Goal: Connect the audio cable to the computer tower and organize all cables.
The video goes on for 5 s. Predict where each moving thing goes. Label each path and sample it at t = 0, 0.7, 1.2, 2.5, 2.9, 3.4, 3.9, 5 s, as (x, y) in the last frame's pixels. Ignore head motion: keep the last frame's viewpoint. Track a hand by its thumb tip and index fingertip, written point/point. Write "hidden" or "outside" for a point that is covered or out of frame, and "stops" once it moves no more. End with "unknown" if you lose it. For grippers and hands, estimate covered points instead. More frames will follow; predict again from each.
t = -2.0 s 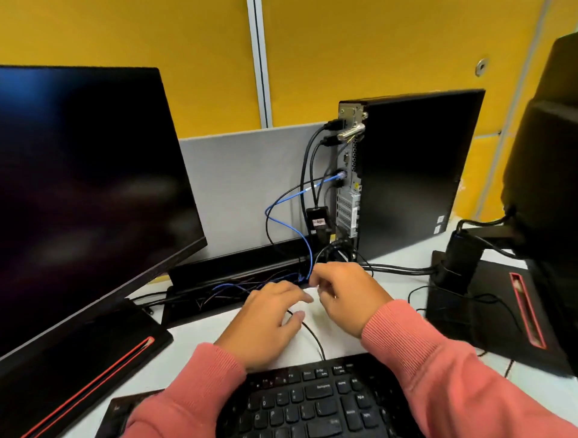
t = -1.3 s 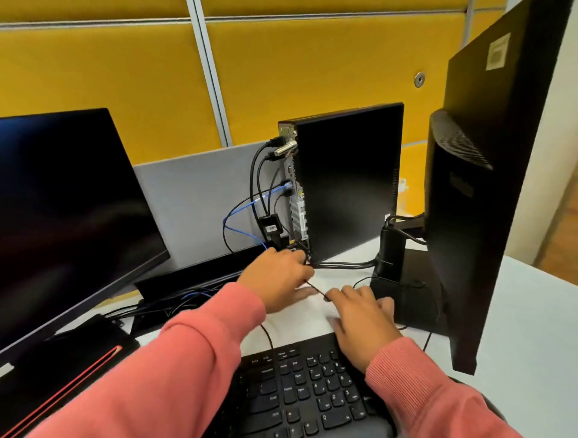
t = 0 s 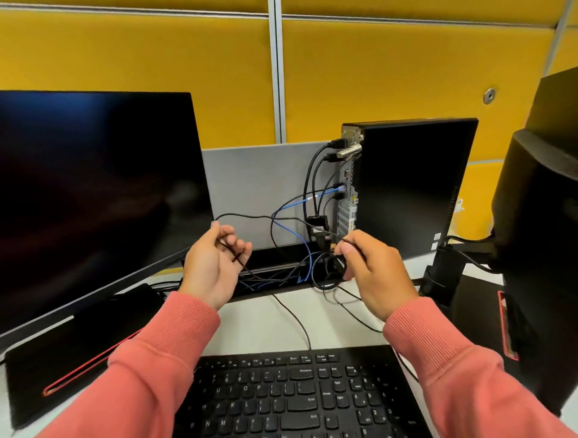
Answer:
thin black mouse cable: (275, 219) (288, 244) (259, 203) (277, 208) (261, 215) (259, 268) (261, 276) (254, 277)
left hand: (219, 221)/(233, 230) (276, 248)/(278, 265) (220, 223)/(233, 218) (283, 234)/(284, 233) (256, 218)/(265, 219) (258, 265)/(267, 261) (263, 282)/(264, 283) (233, 275)/(242, 269)
right hand: (344, 242)/(339, 256) (300, 241)/(303, 248) (299, 241)/(311, 261) (286, 213)/(273, 186) (269, 216)/(265, 200) (295, 265)/(290, 233) (281, 287)/(271, 283) (282, 282)/(279, 288)

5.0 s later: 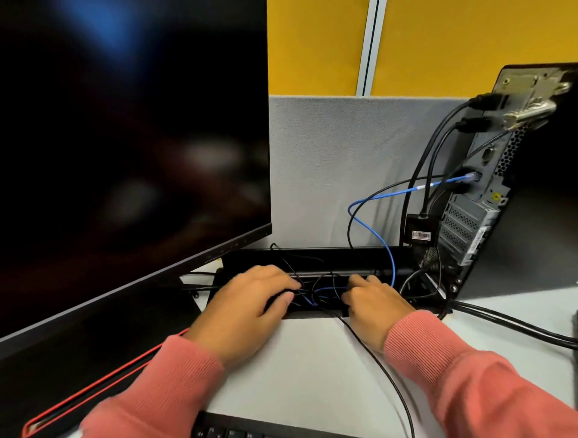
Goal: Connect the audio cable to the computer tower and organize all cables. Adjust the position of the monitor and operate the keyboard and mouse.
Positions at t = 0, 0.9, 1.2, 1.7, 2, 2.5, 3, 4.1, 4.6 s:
thin black mouse cable: (312, 284) (311, 291) (313, 290) (311, 291) (317, 292) (320, 291) (327, 294) (456, 403) (456, 403)
black keyboard: (253, 429) (253, 429) (253, 429) (253, 429) (253, 429) (253, 429) (253, 429) (253, 429) outside
left hand: (291, 289)/(303, 280) (284, 291)/(288, 281) (288, 297)/(292, 290) (292, 294)/(291, 298) (299, 300)/(311, 263) (318, 308)/(326, 290) (316, 302)/(326, 280) (340, 386)/(349, 340) outside
right hand: (351, 298)/(343, 303) (337, 305)/(333, 308) (346, 308)/(334, 304) (360, 303)/(335, 298) (367, 294)/(338, 256) (355, 296)/(341, 298) (357, 299)/(333, 287) (506, 406)/(479, 385) outside

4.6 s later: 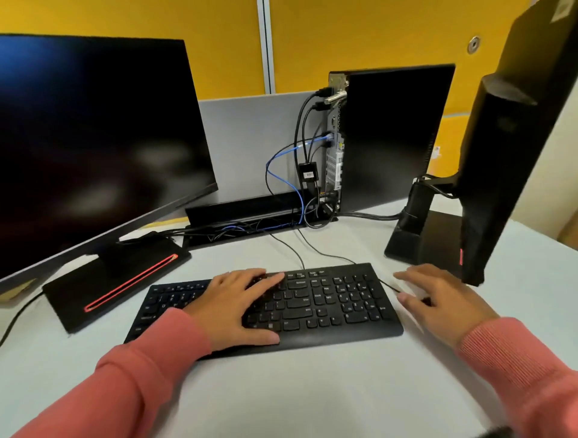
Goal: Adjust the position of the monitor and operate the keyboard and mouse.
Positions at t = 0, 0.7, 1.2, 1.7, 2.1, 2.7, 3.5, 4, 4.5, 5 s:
black monitor with stand: (510, 144) (510, 144) (496, 140) (455, 115) (434, 107) (415, 106) (413, 123) stops
black keyboard: (266, 307) (264, 308) (275, 313) (275, 313) (275, 313) (275, 313) (261, 311) (260, 312) (261, 318) (266, 327)
black wired mouse: (426, 302) (449, 311) (454, 327) (454, 327) hidden hidden (433, 307) (448, 304) stops
left hand: (278, 337)/(282, 273) (278, 353)/(284, 279) (426, 243)/(413, 203) (372, 170)/(370, 138) (311, 152)/(313, 133) (287, 173)/(289, 151) (266, 348)/(267, 295) (267, 343)/(265, 291) (264, 313)/(263, 292) (257, 315)/(257, 294)
right hand: (396, 292)/(391, 273) (429, 309)/(430, 289) (482, 241)/(455, 240) (392, 218)/(384, 224) (345, 198)/(345, 204) (331, 197)/(340, 204) (423, 309)/(417, 294) (361, 312)/(358, 294) (343, 296)/(338, 276) (347, 301)/(343, 280)

